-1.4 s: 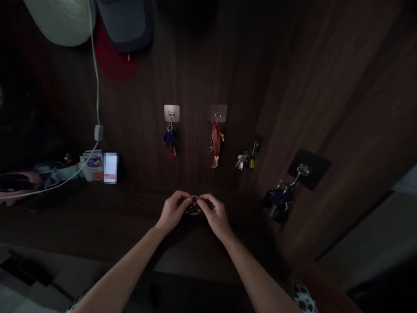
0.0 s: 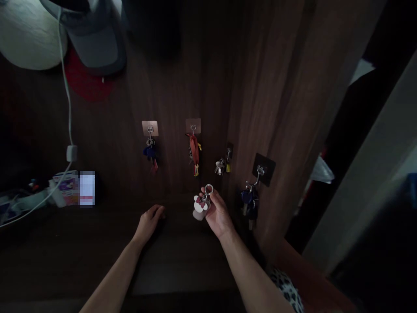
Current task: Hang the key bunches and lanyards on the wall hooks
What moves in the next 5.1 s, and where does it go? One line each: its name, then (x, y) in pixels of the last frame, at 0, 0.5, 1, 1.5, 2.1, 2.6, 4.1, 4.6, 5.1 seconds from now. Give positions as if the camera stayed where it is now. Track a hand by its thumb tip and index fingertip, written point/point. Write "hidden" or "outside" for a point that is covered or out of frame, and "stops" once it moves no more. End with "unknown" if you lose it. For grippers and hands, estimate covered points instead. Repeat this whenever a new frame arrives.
Minnie Mouse keychain with silver fob: (201, 203) (217, 192) (227, 195) (229, 200) (240, 203) (238, 200) stops
right hand: (211, 193)/(210, 187) (240, 188)/(233, 179) (250, 191)/(244, 182) (243, 200)/(237, 190) (225, 202)/(223, 200) (204, 195)/(203, 196) (175, 196)/(177, 206) (175, 195)/(177, 205) (178, 193)/(180, 205)

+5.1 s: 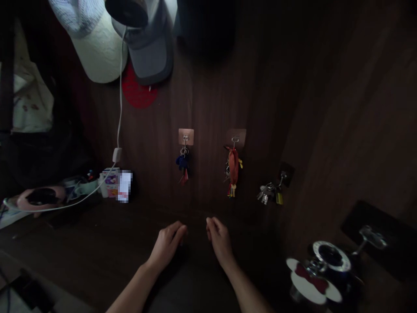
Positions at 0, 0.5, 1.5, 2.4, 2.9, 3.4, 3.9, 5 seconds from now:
key bunch with blue fobs and red tags: (183, 164) (183, 164) (183, 164) (184, 156) (180, 154) (181, 157) (176, 139) (165, 234)
left hand: (185, 225)/(185, 237) (193, 237)/(184, 258) (178, 228)/(180, 197) (192, 158)/(178, 150) (185, 157)/(182, 155) (188, 154)/(183, 150) (186, 130)/(181, 128) (174, 210)/(178, 209)
right hand: (207, 217)/(208, 232) (201, 226)/(206, 239) (239, 237)/(243, 197) (207, 233)/(202, 225) (204, 233)/(200, 228) (205, 233)/(200, 228) (207, 234)/(201, 228) (203, 232)/(198, 229)

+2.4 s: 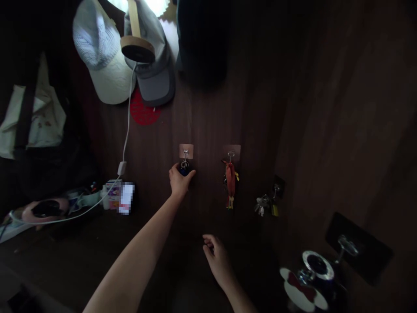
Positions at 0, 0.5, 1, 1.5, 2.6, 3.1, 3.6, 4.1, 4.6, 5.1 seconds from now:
key bunch with blue fobs and red tags: (185, 170) (181, 168) (182, 171) (179, 155) (165, 248) (168, 247) (171, 246) stops
key bunch with red-orange lanyard: (230, 182) (230, 182) (230, 182) (230, 182) (230, 182) (230, 182) (230, 182) (231, 177) (229, 177) (223, 163)
left hand: (192, 172)/(179, 164) (185, 171)/(183, 169) (189, 169)/(184, 164) (186, 147)/(182, 145) (175, 223)/(178, 222) (182, 246)/(185, 233) (194, 231)/(191, 211) (241, 184)/(225, 178) (235, 181)/(228, 178) (234, 152)/(235, 161)
right hand: (207, 247)/(202, 239) (204, 246)/(200, 241) (205, 246)/(200, 242) (206, 248)/(201, 242) (203, 246)/(199, 243) (202, 245)/(199, 241) (203, 241)/(201, 240) (221, 234)/(219, 233) stops

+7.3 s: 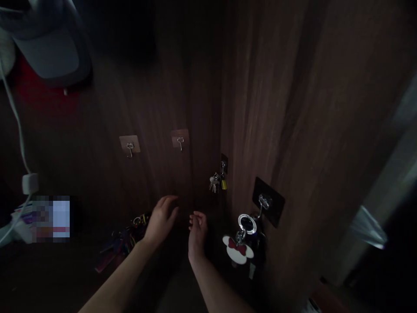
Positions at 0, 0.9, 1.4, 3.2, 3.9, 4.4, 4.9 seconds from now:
Minnie Mouse keychain with silver fob: (239, 243) (239, 243) (239, 243) (242, 245) (225, 225) (226, 206) (231, 228)
silver keys with yellow tag: (218, 182) (211, 172) (200, 165) (145, 286) stops
key bunch with black fobs: (257, 251) (257, 251) (257, 251) (257, 257) (237, 229) (209, 231) (210, 251)
left hand: (176, 207)/(178, 198) (215, 183)/(214, 171) (201, 175)/(204, 166) (265, 266)/(244, 230) (240, 250)/(233, 220) (229, 230)/(226, 209) (230, 250)/(230, 234)
right hand: (195, 217)/(194, 214) (198, 216)/(195, 214) (199, 215)/(195, 214) (246, 230)/(243, 223) (222, 241)/(222, 234) (223, 240)/(222, 234) (249, 238)/(241, 220)

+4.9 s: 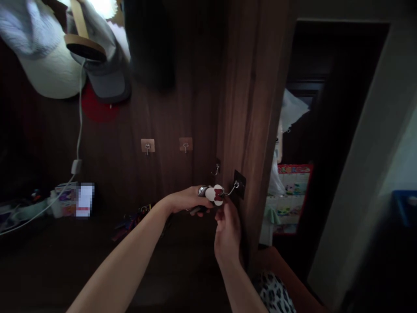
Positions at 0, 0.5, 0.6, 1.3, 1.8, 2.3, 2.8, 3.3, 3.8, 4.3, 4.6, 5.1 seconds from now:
Minnie Mouse keychain with silver fob: (214, 194) (215, 192) (216, 193) (208, 172) (203, 163) (167, 205) (146, 234) (146, 238) (164, 231) stops
key bunch with black fobs: (201, 209) (201, 206) (201, 206) (200, 189) (208, 180) (166, 221) (152, 224) (150, 223) (151, 224) (154, 223) (150, 226) (147, 229)
left hand: (213, 207)/(214, 202) (211, 205)/(214, 199) (211, 204)/(214, 200) (208, 182)/(208, 183) (212, 170)/(211, 170) (171, 213)/(170, 205) (141, 219)/(144, 210) (141, 223)/(145, 219) (141, 228)/(144, 225) (149, 230)/(153, 219) (145, 226)/(143, 229) (139, 232)/(149, 225)
right hand: (227, 207)/(224, 199) (226, 195)/(228, 193) (226, 195)/(227, 194) (224, 195)/(225, 196) (224, 195)/(224, 200) (205, 204)/(207, 205) (184, 213)/(185, 214) (157, 244)/(152, 230) (175, 225)/(171, 219) (176, 223)/(175, 222) (178, 222)/(177, 221) (175, 221)/(170, 220)

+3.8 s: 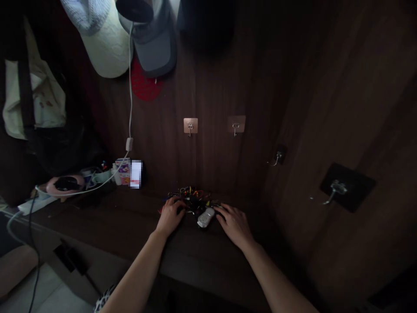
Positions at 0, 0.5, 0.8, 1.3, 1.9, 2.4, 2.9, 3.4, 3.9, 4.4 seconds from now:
key bunch with blue fobs and red tags: (166, 203) (166, 203) (166, 203) (166, 203) (175, 203) stops
key bunch with black fobs: (193, 208) (197, 209) (195, 211) (193, 214) (187, 226) stops
left hand: (184, 210)/(186, 208) (192, 214)/(195, 204) (188, 209)/(186, 211) (182, 213)/(191, 209) (168, 201)/(169, 197) (169, 207)/(172, 203) (179, 204)/(181, 204) (181, 206)/(181, 209) (163, 197)/(174, 221) (162, 197)/(175, 221)
right hand: (218, 215)/(214, 208) (220, 213)/(217, 212) (222, 213)/(220, 211) (220, 212)/(214, 209) (229, 220)/(219, 223) (230, 222)/(220, 225) (230, 216)/(222, 217) (236, 214)/(238, 219) (258, 203)/(244, 227) (258, 202)/(243, 227)

